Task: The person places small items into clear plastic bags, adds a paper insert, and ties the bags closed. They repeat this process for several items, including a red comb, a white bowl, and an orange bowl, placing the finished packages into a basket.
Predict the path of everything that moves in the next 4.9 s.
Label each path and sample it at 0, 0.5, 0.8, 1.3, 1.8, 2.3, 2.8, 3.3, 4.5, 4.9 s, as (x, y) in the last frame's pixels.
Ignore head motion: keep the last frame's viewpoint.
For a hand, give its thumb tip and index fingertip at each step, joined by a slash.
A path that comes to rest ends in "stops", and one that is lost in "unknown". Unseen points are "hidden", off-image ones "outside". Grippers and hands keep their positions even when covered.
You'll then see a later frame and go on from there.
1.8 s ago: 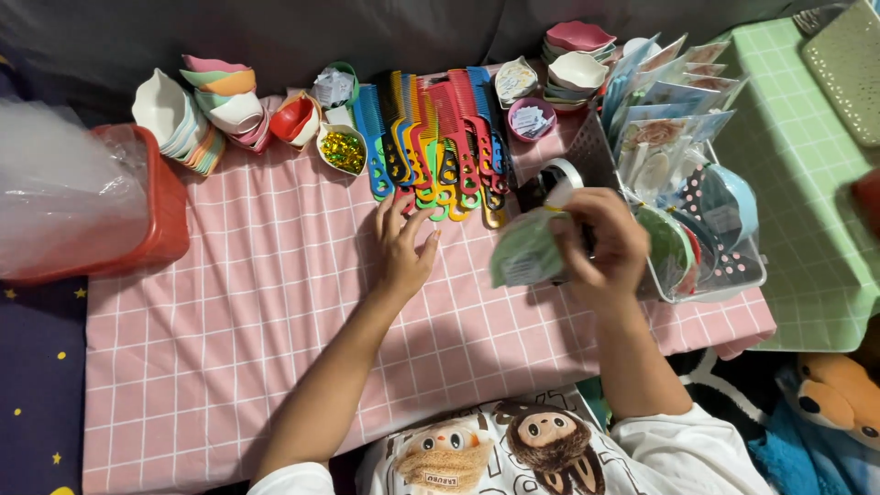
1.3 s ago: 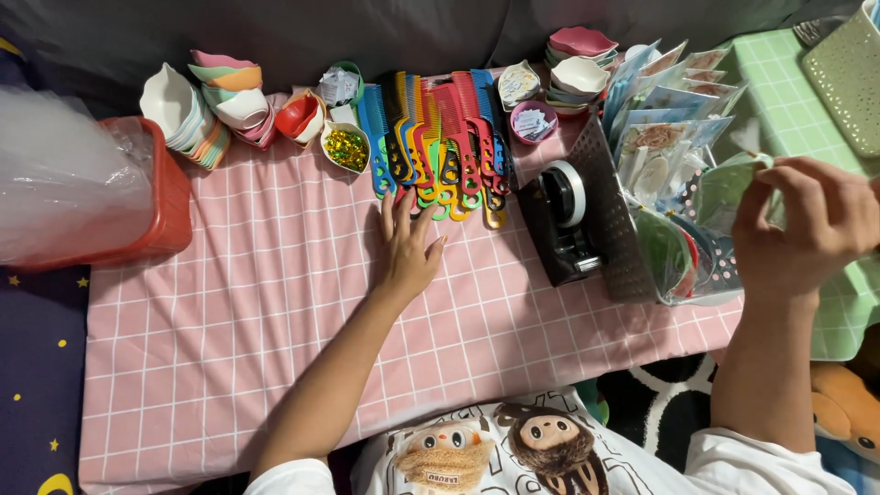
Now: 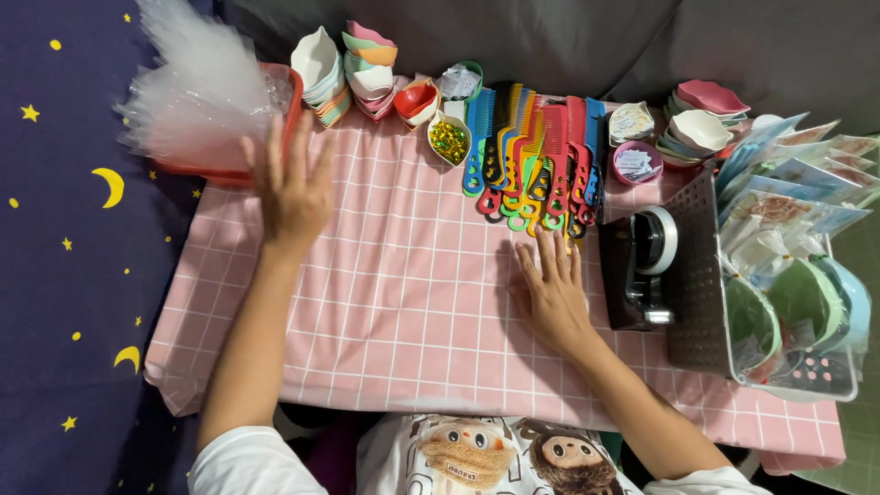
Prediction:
clear plastic bag: hidden hidden (232, 128) (475, 219) (500, 219) (494, 225) (487, 293) (490, 301) (486, 289) (487, 291)
left hand: (329, 156)/(334, 138) (240, 129)/(233, 139) (205, 99)/(221, 116) (452, 165)/(457, 163) (480, 185)/(467, 156) (470, 189)/(455, 171) (494, 244)/(500, 232) (502, 259)/(497, 254) (397, 137)/(406, 117) (409, 118)/(419, 111)
right hand: (513, 288)/(517, 246) (513, 286)/(509, 252) (512, 286)/(509, 251) (527, 274)/(533, 228) (547, 218)/(543, 215) (504, 263)/(523, 222) (515, 257)/(522, 228) (508, 263)/(508, 258) (515, 252)/(522, 267) (513, 255)/(521, 268)

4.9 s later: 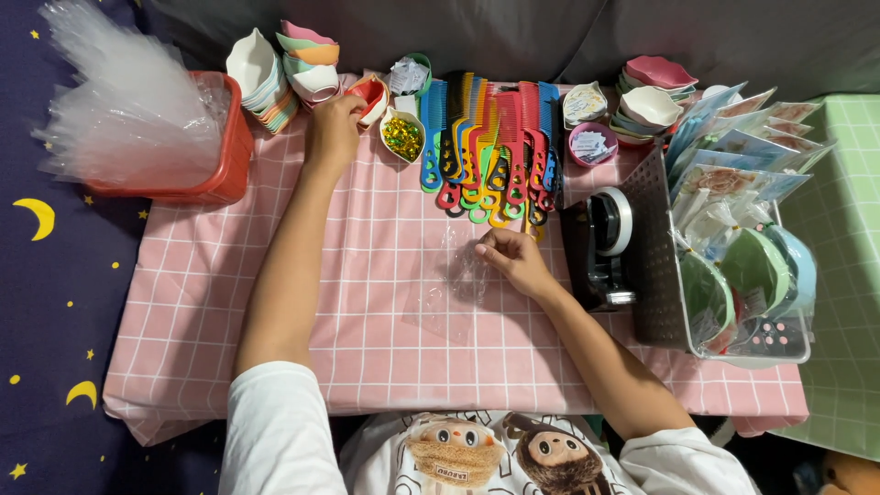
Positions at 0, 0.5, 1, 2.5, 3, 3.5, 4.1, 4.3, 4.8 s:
clear plastic bag: (450, 286) (450, 286) (469, 307) (476, 295) (480, 276) (474, 292) (448, 284) (443, 276) (434, 271)
red leaf-shaped bowl: (367, 95) (396, 107) (496, 227) (515, 230) (528, 183) (480, 189) (462, 215) (455, 218) (446, 230)
left hand: (356, 116)/(365, 108) (398, 152)/(407, 153) (486, 275)/(490, 272) (461, 249)/(459, 254) (448, 230)/(454, 236) (457, 241)/(462, 246) (459, 247)/(454, 232) (448, 235)/(444, 217) (450, 230)/(444, 193)
right hand: (472, 248)/(482, 260) (478, 239)/(484, 265) (502, 225)/(494, 256) (522, 213)/(510, 234) (536, 200)/(543, 172) (514, 154)/(502, 148) (480, 179)/(466, 175) (477, 185)/(467, 180) (462, 198)/(451, 190)

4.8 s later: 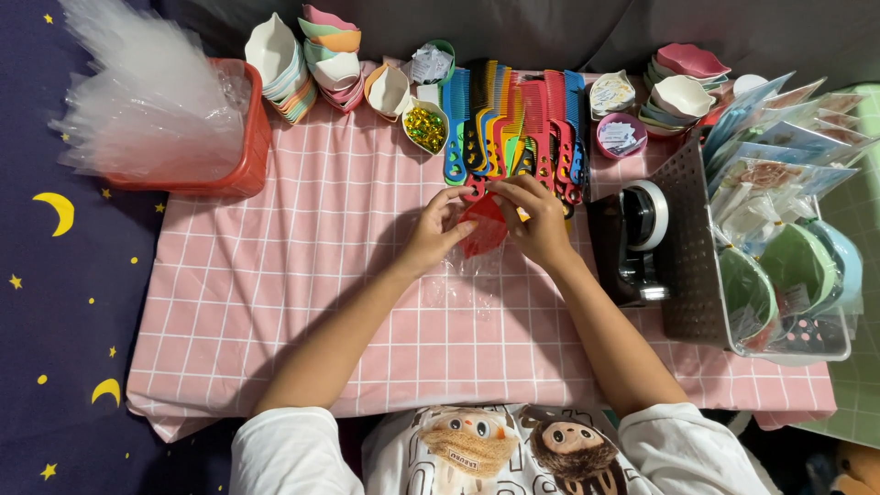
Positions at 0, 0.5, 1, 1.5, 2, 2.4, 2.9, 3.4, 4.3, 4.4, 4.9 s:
clear plastic bag: (465, 267) (472, 255) (463, 242) (456, 245) stops
red leaf-shaped bowl: (483, 226) (478, 212) (463, 197) (470, 205) stops
left hand: (480, 224)/(473, 186) (467, 214)/(471, 205) (445, 202)/(450, 192) (452, 207)/(460, 197) stops
right hand: (496, 192)/(485, 183) (495, 201)/(486, 163) (461, 85)/(451, 86) (431, 88)/(414, 71) (438, 49)/(434, 49) (442, 58)/(430, 63) (461, 37)/(453, 42) (455, 56)/(429, 34) (413, 88)/(413, 54) (413, 93)/(413, 47) (524, 89)/(505, 45)

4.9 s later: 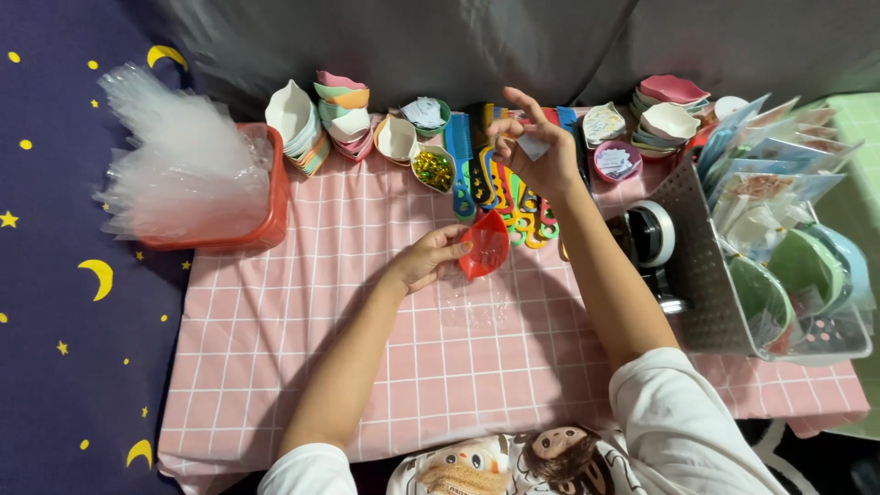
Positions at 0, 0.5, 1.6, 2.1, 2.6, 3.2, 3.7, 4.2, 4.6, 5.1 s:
clear plastic bag: (476, 285) (490, 277) (498, 268) (498, 270) (498, 260) (496, 270) (489, 276) (482, 259) (480, 254) (487, 251)
red leaf-shaped bowl: (484, 245) (486, 237) (485, 238) (489, 233) (489, 242) (496, 272) (490, 280) (481, 264) (479, 259) (487, 258)
small white paper insert: (532, 146) (538, 200) (491, 221) (488, 237) (491, 247) (497, 274) (489, 285) (481, 268) (479, 261) (488, 262)
left hand: (470, 246)/(479, 234) (476, 237)/(478, 227) (481, 245)/(474, 225) (476, 240)/(473, 225) (474, 240)/(480, 232) (481, 239)/(490, 226) (484, 241)/(487, 219) (477, 239)/(469, 219) (467, 233)/(463, 218) (478, 235)/(475, 226)
right hand: (527, 131)/(505, 94) (536, 187)/(528, 158) (501, 211)/(493, 212) (506, 208)/(497, 195) (502, 218)/(504, 218) (488, 235)/(495, 233) (490, 228)/(498, 230) (507, 211)/(501, 193) (491, 223)/(479, 218) (501, 214)/(485, 222)

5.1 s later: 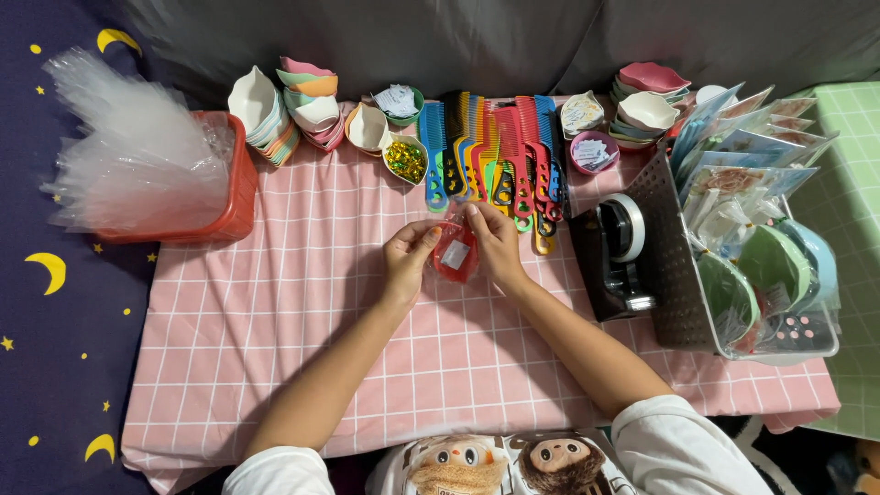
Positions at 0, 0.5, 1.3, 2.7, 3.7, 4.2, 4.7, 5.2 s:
clear plastic bag: (454, 243) (455, 245) (447, 259) (445, 257) (448, 257) (457, 267) (460, 272) (463, 288)
red leaf-shaped bowl: (454, 250) (455, 252) (447, 265) (445, 262) (449, 264) (456, 267) (460, 275) (463, 289)
small white paper insert: (455, 254) (455, 255) hidden hidden hidden hidden (462, 286) (464, 303)
left hand: (445, 226)/(443, 217) (442, 226)/(440, 218) (442, 228)/(444, 226) (439, 226)/(437, 221) (443, 235)/(436, 228) (449, 235)/(453, 229) (459, 247)/(460, 246) (459, 254)/(459, 262)
right hand: (468, 205)/(452, 213) (466, 207)/(451, 213) (454, 231)/(451, 242) (440, 245)/(449, 239) (439, 250)/(452, 245) (449, 230)/(434, 220) (447, 244)/(439, 237) (450, 243)/(444, 246)

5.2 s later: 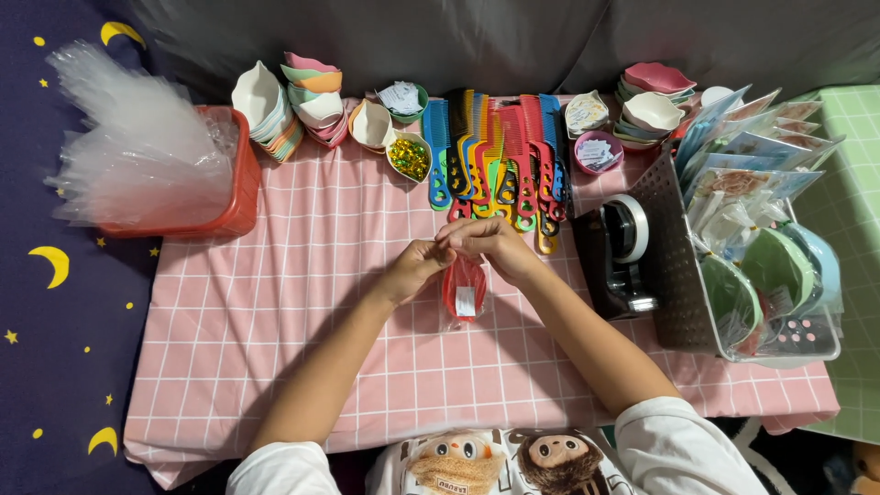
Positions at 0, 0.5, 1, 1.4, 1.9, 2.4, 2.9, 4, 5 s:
clear plastic bag: (463, 286) (457, 308) (453, 309) (459, 304) (468, 299) (503, 276) (504, 277) (496, 273) (499, 292)
red leaf-shaped bowl: (463, 287) (457, 311) (454, 311) (459, 305) (469, 301) (503, 279) (504, 277) (498, 276) (499, 297)
small white paper insert: (465, 301) (461, 324) (457, 324) (461, 319) (471, 318) (507, 289) (512, 287) hidden (505, 303)
gold twist tie: hidden hidden hidden (457, 184) (496, 226) (501, 232) (502, 231) (486, 257) (484, 270)
left hand: (460, 252)/(460, 260) (459, 283)/(468, 282) (456, 282)/(466, 284) (458, 267)/(468, 272) (474, 262)/(479, 265) (502, 247)/(506, 243) (492, 243)/(501, 243) (483, 245)/(475, 241) (492, 270)/(479, 246)
right hand: (451, 241)/(445, 244) (424, 165)/(424, 169) (417, 164)/(417, 160) (456, 188)/(455, 175) (494, 224)/(493, 216) (502, 227)/(506, 220) (506, 226)/(514, 220) (494, 250)/(489, 250) (484, 273)/(474, 255)

